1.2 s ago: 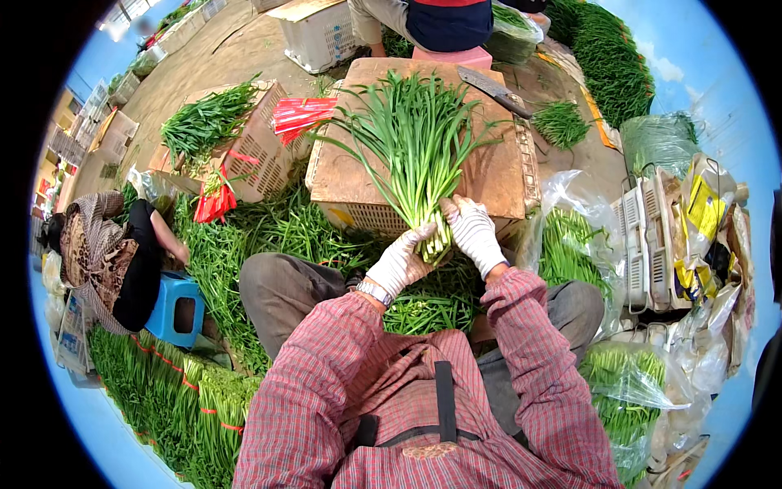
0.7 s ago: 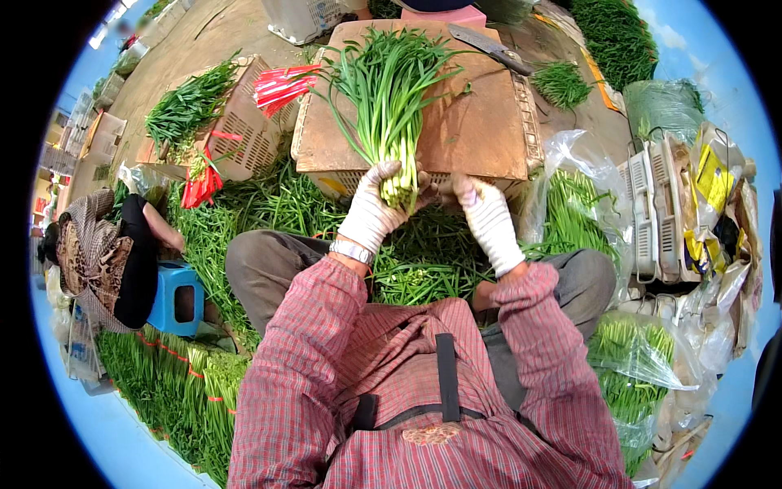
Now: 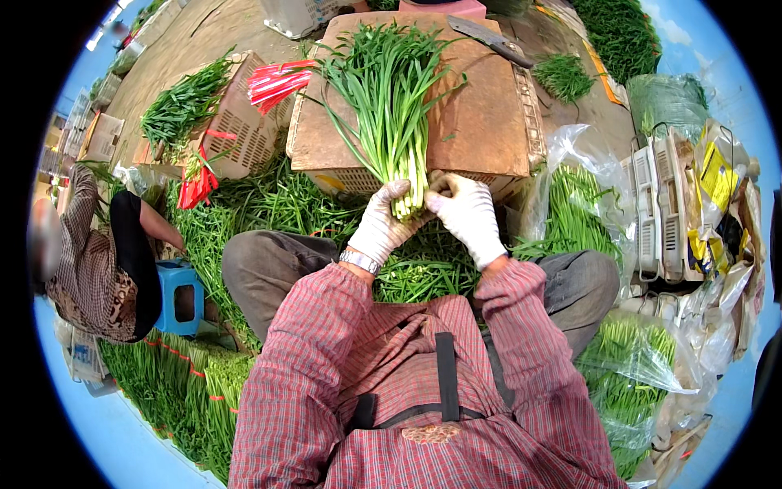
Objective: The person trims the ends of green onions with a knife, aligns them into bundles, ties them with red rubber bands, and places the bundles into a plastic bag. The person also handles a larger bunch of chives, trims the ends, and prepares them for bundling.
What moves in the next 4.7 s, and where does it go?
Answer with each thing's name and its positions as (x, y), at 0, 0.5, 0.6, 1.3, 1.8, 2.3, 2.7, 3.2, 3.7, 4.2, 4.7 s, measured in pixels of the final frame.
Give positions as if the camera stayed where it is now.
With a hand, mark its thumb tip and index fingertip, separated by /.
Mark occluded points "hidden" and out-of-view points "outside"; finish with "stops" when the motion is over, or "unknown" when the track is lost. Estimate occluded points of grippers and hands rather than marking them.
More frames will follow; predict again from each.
bunch of green chives with trimmed pale ends: (391, 110) (375, 95) (362, 97) (363, 122) (363, 123) (366, 122) (377, 128) (177, 144) (182, 252) (160, 229) (164, 27)
red tie strip: hidden (315, 212) (315, 212) (315, 212) (315, 212) (315, 212) (315, 212) (315, 212) (332, 230) (335, 231) (314, 155)
single chive stalk: hidden hidden hidden hidden (393, 125) (415, 116) (409, 143) hidden hidden hidden hidden
left hand: (402, 183)/(418, 171) (366, 153)/(390, 137) (356, 149)/(382, 133) (357, 179)/(374, 169) (362, 184)/(379, 177) (364, 185)/(383, 179) (387, 201)/(394, 186) (186, 231)/(189, 221) (167, 364)/(167, 343) (156, 335)/(159, 318) (160, 28)/(173, 6)
right hand: (427, 196)/(436, 192) (444, 134)/(450, 122) (410, 170)/(415, 160) (386, 175)/(386, 160) (385, 162)/(383, 166) (411, 170)/(413, 152) (400, 218)/(407, 192) (395, 266)/(401, 258) (361, 263)/(369, 258) (385, 265)/(386, 272) (340, 178)/(339, 190)

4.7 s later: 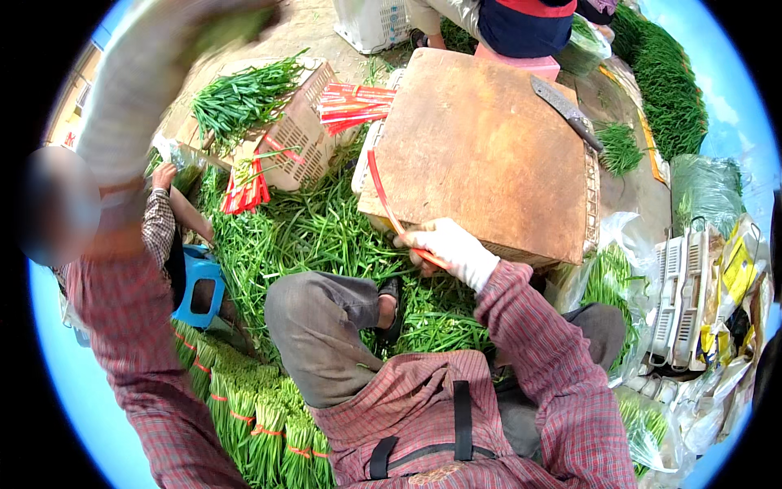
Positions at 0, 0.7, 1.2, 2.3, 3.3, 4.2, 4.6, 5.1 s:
bunch of green chives with trimmed pale ends: (238, 18) (498, 137) (473, 120) (481, 124) (512, 132) stops
red tie strip: (395, 221) (436, 171) (424, 156) (433, 180) stops
clear plastic bag of chives: (613, 279) (613, 279) (613, 279) (613, 279) (613, 279) (587, 293) (584, 294) (592, 286)
left hand: (249, 29)/(268, 0) (412, 160)/(412, 134) (383, 147)/(386, 130) (418, 170)/(403, 125) (568, 337)/(568, 327) (600, 244)/(584, 231) (592, 262)/(587, 259) (588, 265)/(588, 267)
right hand: (404, 237)/(398, 246) (428, 167)/(428, 168) (429, 158)/(428, 164) (539, 246)/(538, 235) (578, 319)/(578, 308) (621, 275)/(622, 279) (605, 271)/(610, 275) (585, 268)/(589, 263)

